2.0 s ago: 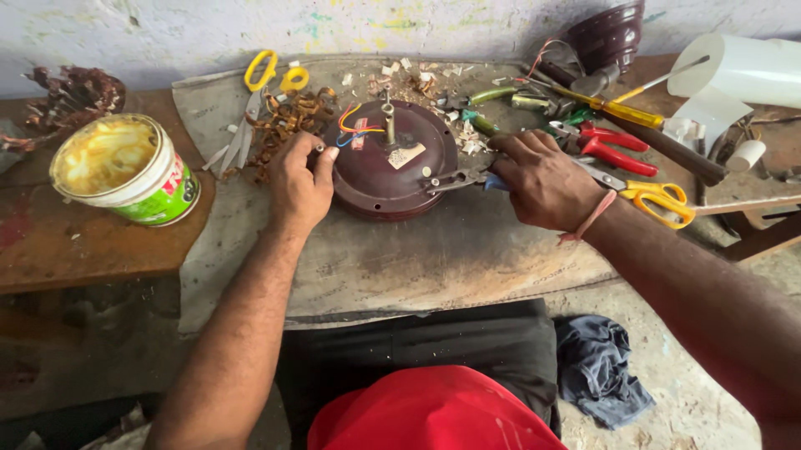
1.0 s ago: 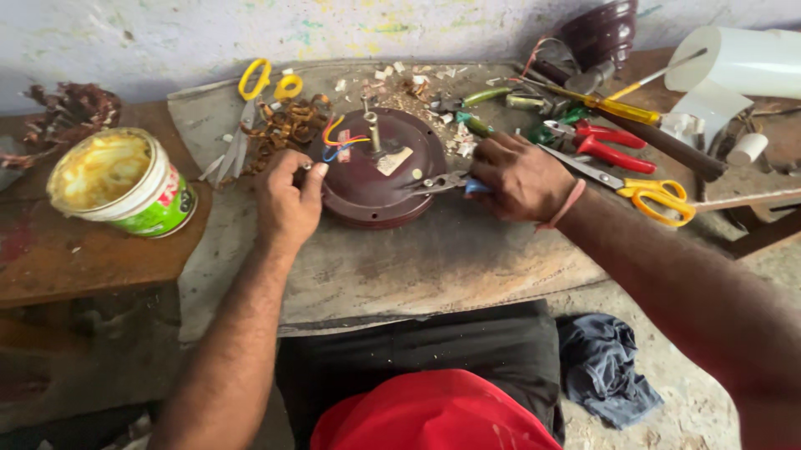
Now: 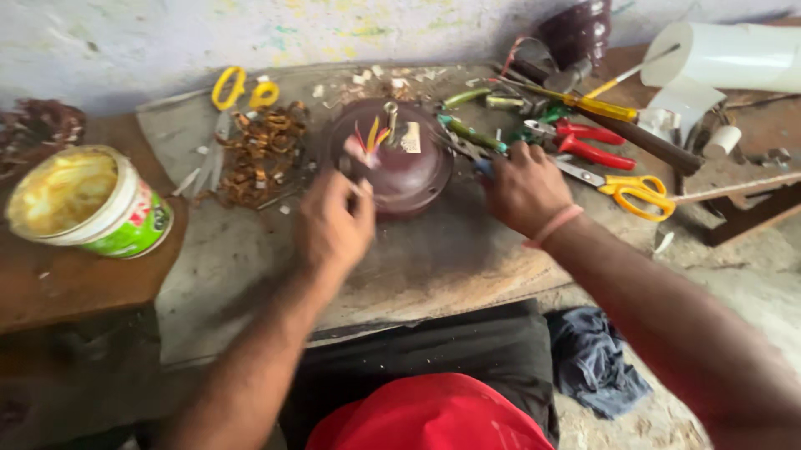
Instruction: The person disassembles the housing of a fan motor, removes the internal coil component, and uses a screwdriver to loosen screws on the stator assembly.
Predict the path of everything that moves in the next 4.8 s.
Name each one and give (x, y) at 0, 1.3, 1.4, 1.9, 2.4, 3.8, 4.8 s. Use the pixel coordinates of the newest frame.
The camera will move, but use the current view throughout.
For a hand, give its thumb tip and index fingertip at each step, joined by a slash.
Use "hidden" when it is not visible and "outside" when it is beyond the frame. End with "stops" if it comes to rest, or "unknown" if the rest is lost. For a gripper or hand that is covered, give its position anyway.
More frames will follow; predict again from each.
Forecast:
blue-handled long-nose pliers: (481, 160) (513, 162) (513, 148) (486, 135) (486, 135) (492, 123) (484, 182)
left hand: (369, 185)/(353, 195) (333, 163)/(322, 165) (330, 159)/(320, 154) (464, 171)/(431, 176) (458, 178)/(426, 171) (399, 153)/(338, 133) (395, 142)/(369, 100)
right hand: (485, 182)/(494, 165) (515, 181)/(532, 162) (514, 174)/(528, 164) (483, 154)/(510, 145) (484, 154)/(508, 142) (495, 146)/(508, 144) (498, 197)/(493, 174)

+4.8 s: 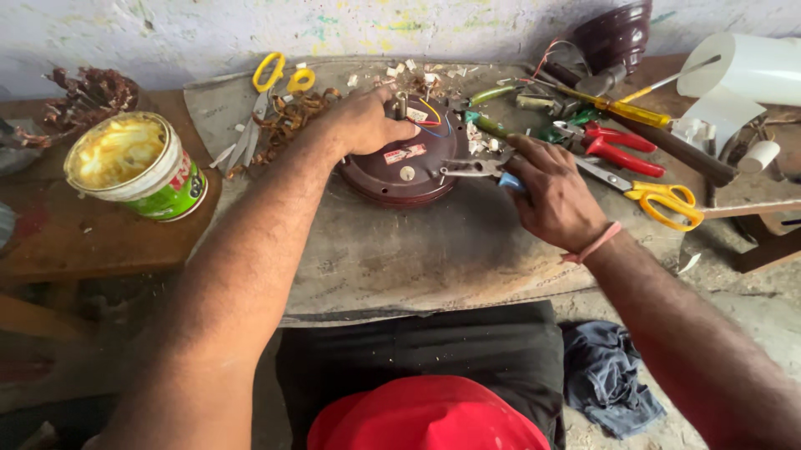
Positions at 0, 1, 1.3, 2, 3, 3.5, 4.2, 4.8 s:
maroon fan motor housing: (399, 150) (407, 149) (404, 153) (405, 153) (408, 164) (396, 162) (403, 158) (412, 163)
blue-handled long-nose pliers: (498, 174) (540, 139) (497, 176) (487, 172) (508, 155) (500, 164) (506, 157) (512, 137)
left hand: (412, 133)/(389, 93) (396, 103)/(388, 55) (417, 141)/(376, 94) (421, 143)/(394, 93) (422, 130)/(397, 100) (419, 144)/(420, 109) (420, 138)/(422, 104) (419, 157)/(388, 86)
right hand: (513, 189)/(508, 166) (510, 165)/(510, 164) (519, 190)/(512, 167) (499, 185)/(498, 159) (516, 166)/(523, 150) (507, 173)/(505, 153) (511, 168)/(513, 145) (517, 156)/(532, 139)

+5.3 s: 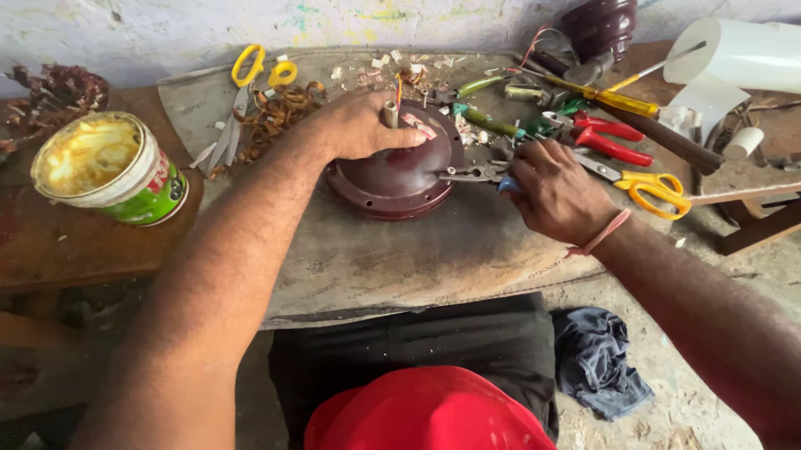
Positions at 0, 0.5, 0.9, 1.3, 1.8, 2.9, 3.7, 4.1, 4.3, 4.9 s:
maroon fan motor housing: (396, 160) (419, 164) (399, 164) (403, 164) (398, 171) (406, 171) (409, 174) (403, 169) (409, 176) (407, 176)
blue-handled long-nose pliers: (498, 177) (483, 128) (510, 145) (496, 144) (491, 154) (487, 133) (487, 139) (493, 137) (479, 136) (477, 134)
left hand: (427, 142)/(395, 96) (428, 147)/(380, 161) (423, 130)/(401, 125) (418, 130)/(391, 138) (417, 147)/(416, 117) (415, 140)/(378, 133) (420, 148)/(393, 142) (420, 141)/(382, 129) (419, 151)/(379, 139) (421, 149)/(374, 129)
right hand: (512, 199)/(511, 170) (497, 153)/(515, 142) (512, 157)/(523, 144) (506, 166)/(526, 158) (498, 168)/(484, 125) (517, 156)/(521, 148) (496, 168)/(519, 152) (500, 152)/(510, 145) (498, 165)/(509, 150) (500, 158)/(512, 151)

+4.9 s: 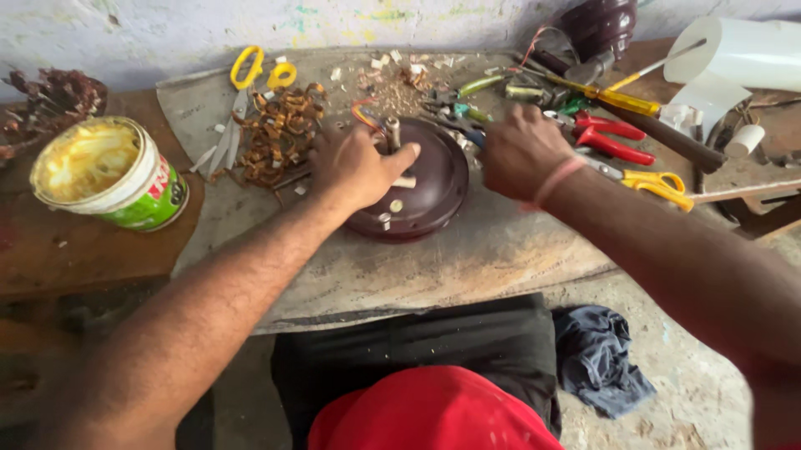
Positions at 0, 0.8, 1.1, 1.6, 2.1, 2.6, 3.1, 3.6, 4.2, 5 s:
maroon fan motor housing: (403, 177) (391, 171) (399, 172) (381, 169) (399, 170) (400, 162) (398, 163) (399, 161) (400, 140) (408, 149)
blue-handled long-nose pliers: (473, 134) (495, 154) (468, 132) (484, 144) (489, 120) (520, 178) (503, 161) (494, 158) (493, 131) (482, 135)
left hand: (417, 151)/(369, 131) (414, 153)/(413, 128) (413, 149)/(364, 148) (409, 152)/(392, 141) (421, 156)/(385, 78) (417, 134)/(384, 136) (415, 137)/(389, 135) (414, 135)/(388, 134) (414, 120)/(376, 81) (415, 130)/(353, 100)
right hand: (496, 158)/(508, 151) (497, 167)/(502, 148) (490, 157)/(504, 156) (483, 149)/(488, 134) (492, 133)/(505, 129) (530, 199)/(528, 177) (533, 180)/(514, 149) (510, 159)/(500, 144) (516, 155)/(523, 143) (501, 172)/(511, 162)

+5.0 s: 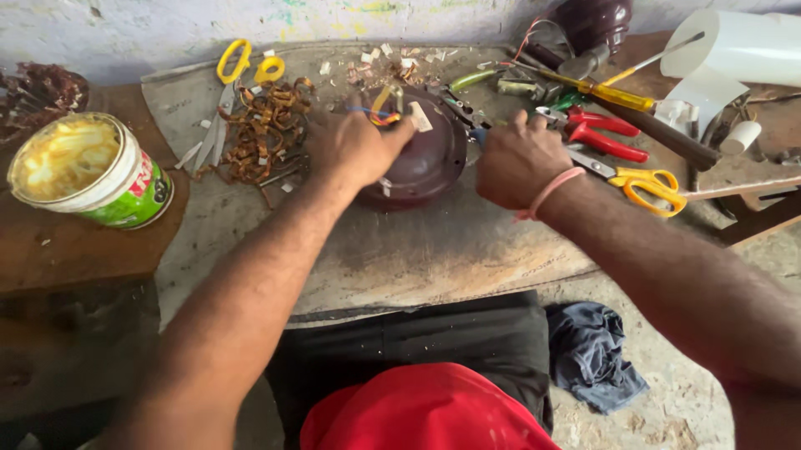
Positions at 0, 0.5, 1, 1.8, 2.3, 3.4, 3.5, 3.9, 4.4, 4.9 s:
maroon fan motor housing: (403, 146) (394, 142) (383, 144) (389, 146) (378, 149) (394, 145) (392, 149) (399, 155) (396, 147) (388, 152)
blue-handled long-nose pliers: (478, 132) (475, 135) (479, 142) (466, 137) (476, 150) (496, 141) (488, 154) (476, 130) (489, 136) (488, 156)
left hand: (410, 127)/(347, 96) (405, 126)/(349, 82) (395, 130)/(389, 108) (396, 136)/(336, 100) (394, 131)/(372, 81) (391, 126)/(382, 99) (392, 131)/(385, 96) (394, 139)/(352, 101) (406, 130)/(350, 109) (417, 130)/(424, 99)
right hand: (497, 170)/(507, 160) (495, 169)/(502, 150) (491, 149)/(485, 132) (484, 177)/(492, 157) (490, 153)/(482, 139) (513, 158)/(508, 139) (508, 165)/(491, 144) (500, 159)/(503, 148) (505, 153)/(498, 128) (510, 165)/(495, 144)

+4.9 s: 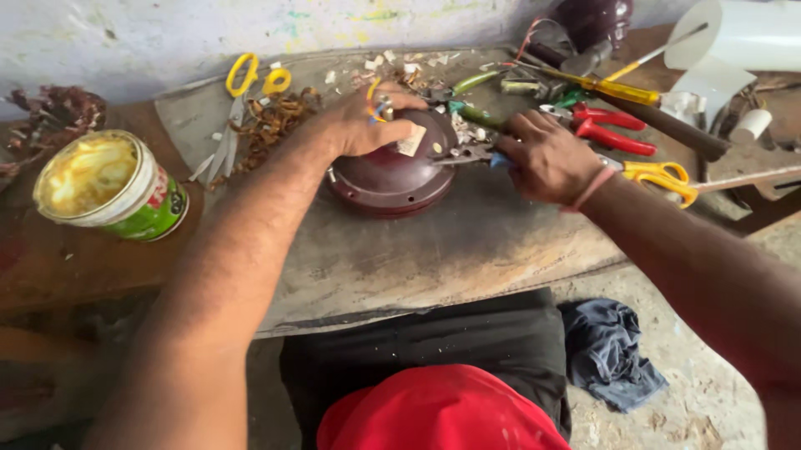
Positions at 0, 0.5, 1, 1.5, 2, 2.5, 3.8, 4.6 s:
blue-handled long-nose pliers: (492, 157) (496, 151) (468, 134) (457, 122) (514, 118) (526, 122) (496, 140) (533, 141)
left hand: (420, 133)/(426, 102) (409, 133)/(409, 104) (406, 144)/(371, 114) (422, 165)/(377, 118) (405, 169)/(393, 82) (411, 124)/(349, 115) (407, 124)/(387, 85) (456, 128)/(445, 69)
right hand: (514, 166)/(498, 145) (523, 171)/(508, 142) (495, 162)/(497, 149) (482, 162)/(487, 133) (500, 137)/(511, 109) (508, 137)/(514, 125) (528, 160)/(511, 137) (526, 161)/(539, 133)

